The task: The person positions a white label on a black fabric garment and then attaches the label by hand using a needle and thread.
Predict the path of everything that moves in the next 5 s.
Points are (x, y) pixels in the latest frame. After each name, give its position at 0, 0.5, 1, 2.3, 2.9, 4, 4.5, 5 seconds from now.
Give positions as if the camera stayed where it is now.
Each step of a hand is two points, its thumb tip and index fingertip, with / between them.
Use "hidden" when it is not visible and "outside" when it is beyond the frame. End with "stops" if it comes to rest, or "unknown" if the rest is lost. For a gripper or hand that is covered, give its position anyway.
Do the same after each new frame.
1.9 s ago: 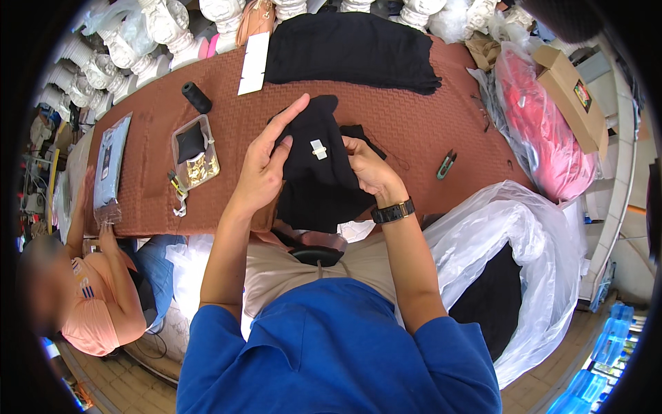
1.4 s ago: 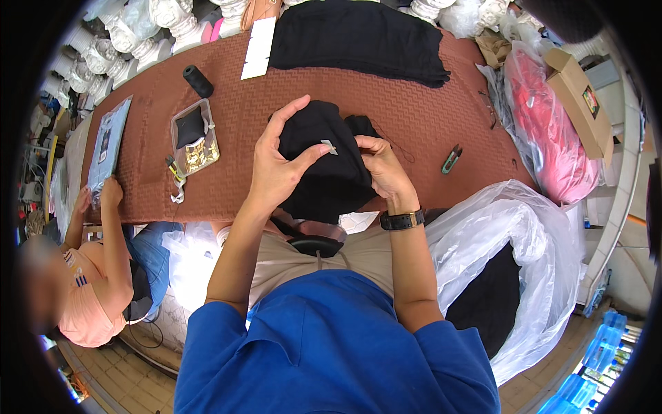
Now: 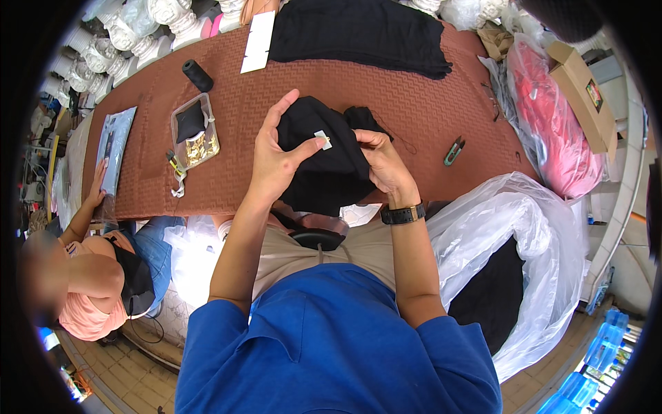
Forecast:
small white label: (323, 140) (325, 142) (326, 143) (324, 140) (325, 143) (329, 144) (324, 136) (329, 124)
sewing needle with black thread: hidden hidden hidden hidden hidden hidden (328, 135) (449, 77)
right hand: (345, 149)/(338, 138) (348, 149)/(340, 139) (348, 149)/(341, 141) (345, 150)/(334, 134) (346, 152)/(335, 135) (347, 152)/(338, 129) (335, 141)/(333, 129) (486, 66)/(477, 60)

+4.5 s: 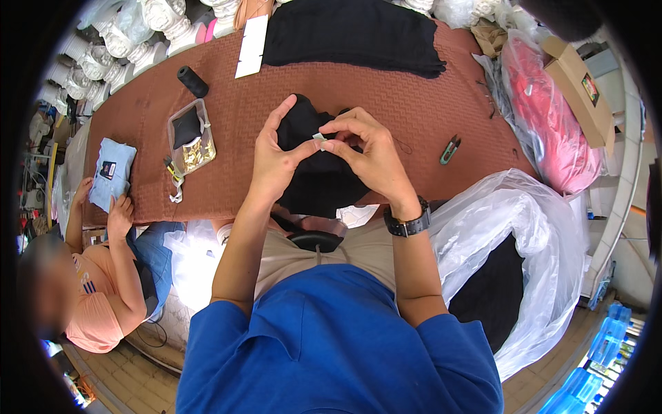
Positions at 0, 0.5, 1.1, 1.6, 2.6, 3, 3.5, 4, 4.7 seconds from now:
black fabric garment: (321, 166) (330, 159) (328, 156) (333, 155) (331, 162) stops
small white label: (320, 139) (324, 126) hidden hidden hidden hidden hidden hidden hidden
sewing needle with black thread: (324, 138) (441, 77) (359, 114) (389, 153) (340, 149) (350, 146) (347, 147) stops
left hand: (320, 142)/(296, 98) (318, 140)/(295, 94) (295, 128)/(315, 101) (327, 190)/(334, 187) (325, 136)/(327, 130) (320, 134)/(320, 131) (327, 141)/(325, 138) stops
right hand: (330, 143)/(328, 131) (478, 64)/(469, 58) (367, 110)/(363, 110) (391, 154)/(391, 153) (349, 152)/(347, 145) (353, 146)/(355, 146) (350, 147)/(353, 147) (349, 148)/(350, 146) (350, 149)/(348, 146)

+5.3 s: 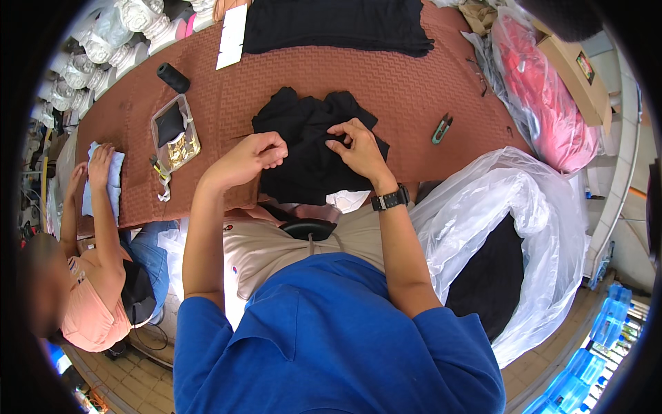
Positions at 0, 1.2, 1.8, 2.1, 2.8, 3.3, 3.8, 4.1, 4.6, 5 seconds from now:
sewing needle with black thread: (328, 136) hidden hidden (251, 109) (288, 104) (336, 91) (335, 97) (332, 100) (326, 104) (344, 111)
left hand: (285, 150)/(283, 157) (115, 148)/(118, 142) (177, 128)/(186, 129) (149, 136)/(157, 136) (81, 155)/(80, 130) (86, 146)/(91, 143) (76, 141)/(96, 93) (61, 150)/(77, 101) (82, 148)/(74, 126) (46, 229)/(37, 205)
right hand: (330, 145)/(331, 132) (334, 143)/(334, 130) (232, 135)/(224, 116) (258, 100)/(253, 112) (296, 99)/(292, 116) (344, 83)/(337, 94) (340, 92)/(335, 103) (337, 96)/(333, 106) (330, 102)/(325, 111) (346, 117)/(349, 107)

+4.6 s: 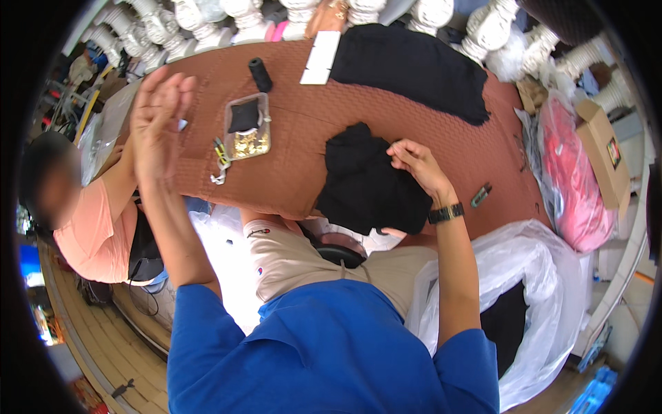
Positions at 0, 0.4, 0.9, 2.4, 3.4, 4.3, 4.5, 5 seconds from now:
sewing needle with black thread: (391, 148) (401, 158) (422, 161) (390, 154) (410, 145) (514, 143) stops
left hand: (168, 97)/(165, 72) (92, 150)/(91, 123) (82, 181)/(79, 159) (369, 136)/(378, 144) (378, 144)/(389, 150) (312, 187)/(312, 177) (288, 180)/(288, 175) (314, 183)/(309, 182)
right hand: (395, 147)/(388, 153) (402, 164)/(406, 156) (424, 160)/(428, 164) (393, 160)/(399, 151) (415, 148)/(419, 148) (528, 139)/(528, 141) stops

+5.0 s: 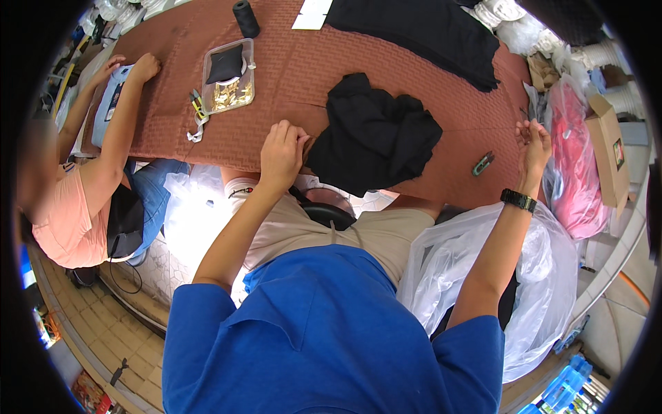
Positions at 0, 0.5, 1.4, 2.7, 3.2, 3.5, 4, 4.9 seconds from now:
small white label: hidden hidden hidden hidden hidden hidden (411, 105) (420, 122)
sewing needle with black thread: (523, 122) (521, 124) (511, 123) (514, 134) (509, 135) (520, 126) (529, 107) (537, 78)
left hand: (305, 136)/(300, 135) (267, 139)/(264, 140) (237, 127)/(239, 132) (253, 130)/(255, 135) (251, 120)/(250, 122) (346, 131)/(333, 127) (368, 97)/(366, 109) (417, 122)/(402, 123)
right hand: (535, 119)/(535, 122) (521, 119)/(518, 124) (513, 122)/(511, 126) (517, 130)/(514, 133) (516, 132)/(513, 133) (525, 122)/(521, 125) (536, 108)/(532, 109) (552, 80)/(546, 76)

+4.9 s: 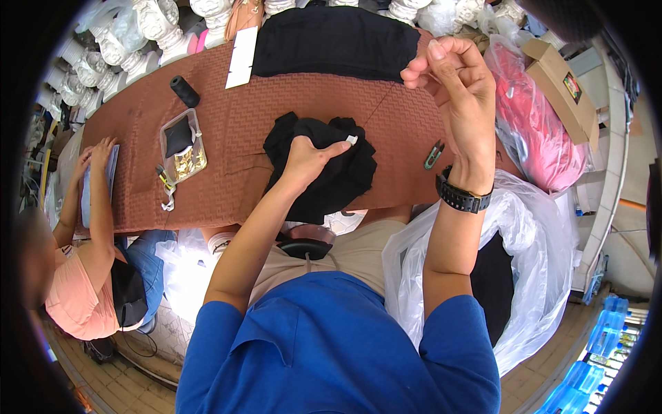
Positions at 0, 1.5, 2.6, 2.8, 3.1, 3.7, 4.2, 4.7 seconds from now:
black fabric garment: (323, 164) (316, 165) (318, 165) (319, 163) (317, 166) (308, 165) (305, 170) (293, 172)
small white label: (352, 140) (335, 166) (322, 166) (321, 179) (309, 174) (293, 160) (297, 154) (292, 154)
sewing needle with black thread: (422, 54) (476, 61) (569, 76) (585, 77) (606, 86) (608, 115) (328, 143) (300, 148)
left hand: (348, 141)/(337, 146) (333, 163)/(330, 155) (323, 166)/(319, 154) (325, 179)/(319, 166) (308, 171)/(304, 162) (294, 159)/(290, 153) (299, 156)/(295, 145) (293, 150)/(292, 162)
right hand: (437, 48)/(431, 47) (498, 66)/(484, 57) (601, 85)/(590, 78) (610, 87)/(598, 78) (623, 96)/(616, 89) (623, 111)/(619, 106) (337, 142)/(338, 139) (319, 145)/(309, 141)

